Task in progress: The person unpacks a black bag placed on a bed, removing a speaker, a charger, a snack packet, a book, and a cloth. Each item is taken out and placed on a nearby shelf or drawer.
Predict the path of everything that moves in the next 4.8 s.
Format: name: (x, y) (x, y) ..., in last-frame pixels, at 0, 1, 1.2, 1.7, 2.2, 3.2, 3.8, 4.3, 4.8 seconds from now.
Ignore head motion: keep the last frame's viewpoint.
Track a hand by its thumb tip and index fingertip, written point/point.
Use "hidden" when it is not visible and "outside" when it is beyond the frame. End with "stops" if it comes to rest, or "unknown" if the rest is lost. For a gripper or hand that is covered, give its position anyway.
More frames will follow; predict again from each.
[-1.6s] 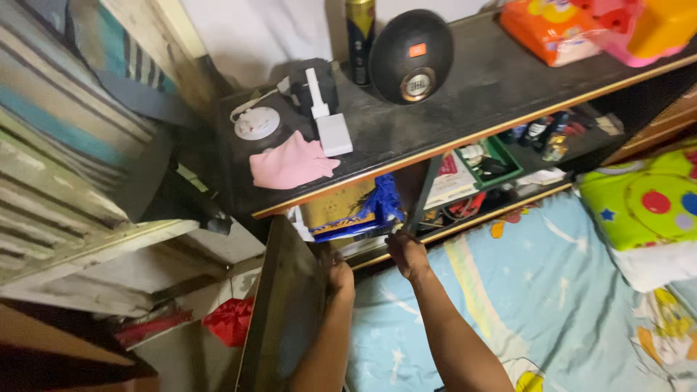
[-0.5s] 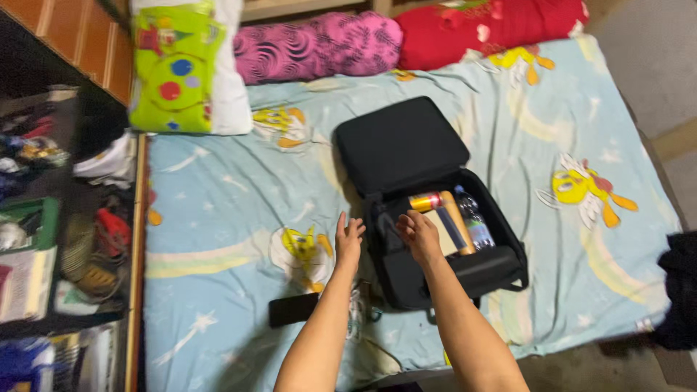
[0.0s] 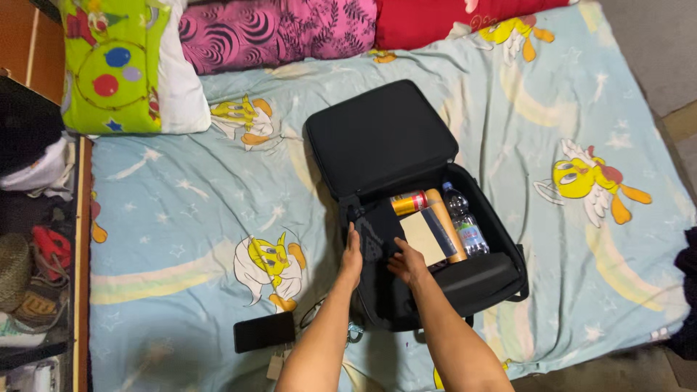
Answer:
dark patterned folded cloth: (379, 232) (379, 233) (373, 227) (346, 168) (322, 210) outside outside outside outside
left hand: (353, 232)/(350, 224) (343, 237)/(342, 247) (329, 226)/(368, 226) (310, 190)/(324, 158) (320, 265)/(287, 201) (152, 315)/(139, 292) outside outside outside
right hand: (397, 237)/(399, 242) (398, 237)/(397, 232) (403, 226)/(397, 220) (389, 164)/(404, 132) (366, 156)/(342, 114) (188, 302)/(153, 274) (177, 221)/(170, 195) outside (64, 336)/(62, 328)

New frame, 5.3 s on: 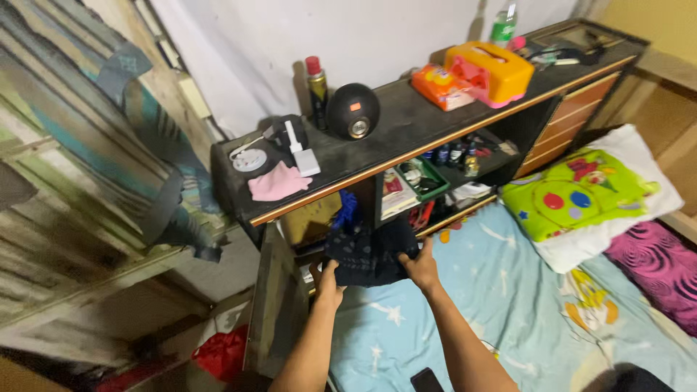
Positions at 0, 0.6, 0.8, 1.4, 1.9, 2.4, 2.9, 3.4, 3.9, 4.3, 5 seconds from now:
dark patterned folded cloth: (368, 253) (328, 210) (323, 219) (324, 218) (329, 216) (334, 214) (334, 214) (334, 214) (334, 214) (334, 214) hidden
brown striped cabinet door: (278, 305) (278, 305) (278, 305) (278, 305) (278, 305) (278, 305) (285, 305) (298, 280) (346, 289) (346, 260) (331, 230)
left hand: (335, 264)/(321, 258) (312, 234)/(301, 219) (307, 244)/(289, 225) (314, 242)/(298, 230) (315, 237)/(298, 229) (318, 245)/(311, 231) (320, 242)/(303, 225) (319, 273)/(297, 263) (351, 261)/(346, 243) (359, 249)/(353, 224) (351, 232)/(339, 202)
right hand: (401, 257)/(418, 240) (356, 223)/(354, 207) (345, 226)/(343, 212) (340, 242)/(349, 216) (340, 240)/(341, 221) (347, 250)/(351, 226) (338, 240)/(357, 215) (344, 268)/(365, 239) (383, 252)/(391, 242) (392, 221)/(410, 209) (362, 207)/(380, 185)

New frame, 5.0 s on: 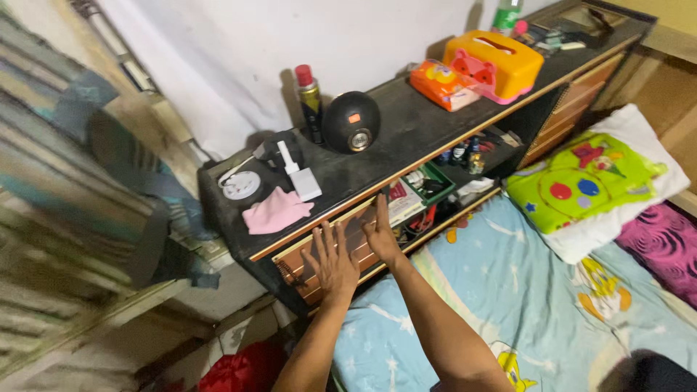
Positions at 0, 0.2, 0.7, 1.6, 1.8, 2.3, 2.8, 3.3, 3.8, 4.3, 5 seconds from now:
brown striped cabinet door: (330, 256) (321, 258) (311, 261) stops
left hand: (352, 256)/(336, 225) (361, 262)/(345, 233) (478, 332)/(473, 301) outside outside outside outside outside outside outside outside
right hand: (362, 225)/(380, 197) (363, 228)/(377, 203) (531, 315)/(534, 305) outside outside outside outside outside outside outside outside

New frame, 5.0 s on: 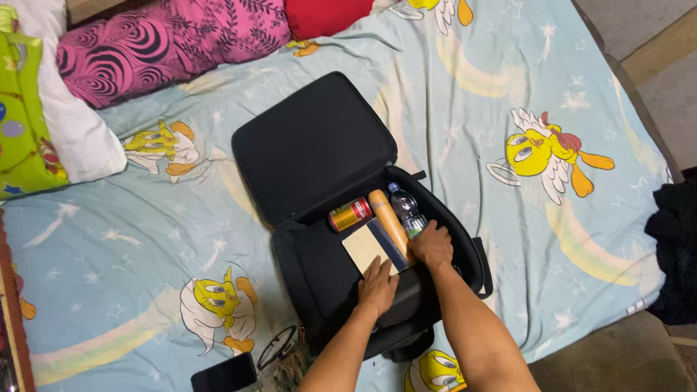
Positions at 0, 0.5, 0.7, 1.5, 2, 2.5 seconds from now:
small black oblong speaker case: (409, 290) (406, 288) (398, 291) (244, 336) (150, 357) (235, 344)
left hand: (396, 277)/(388, 261) (395, 278)/(368, 269) (391, 287)/(361, 283) (247, 304)/(240, 289) (178, 295)/(175, 282) (253, 314)/(250, 289)
right hand: (411, 244)/(432, 228) (412, 239)/(437, 236) (408, 257)/(435, 249) (306, 295)/(328, 272) (219, 363)/(253, 309) (313, 324)/(322, 283)

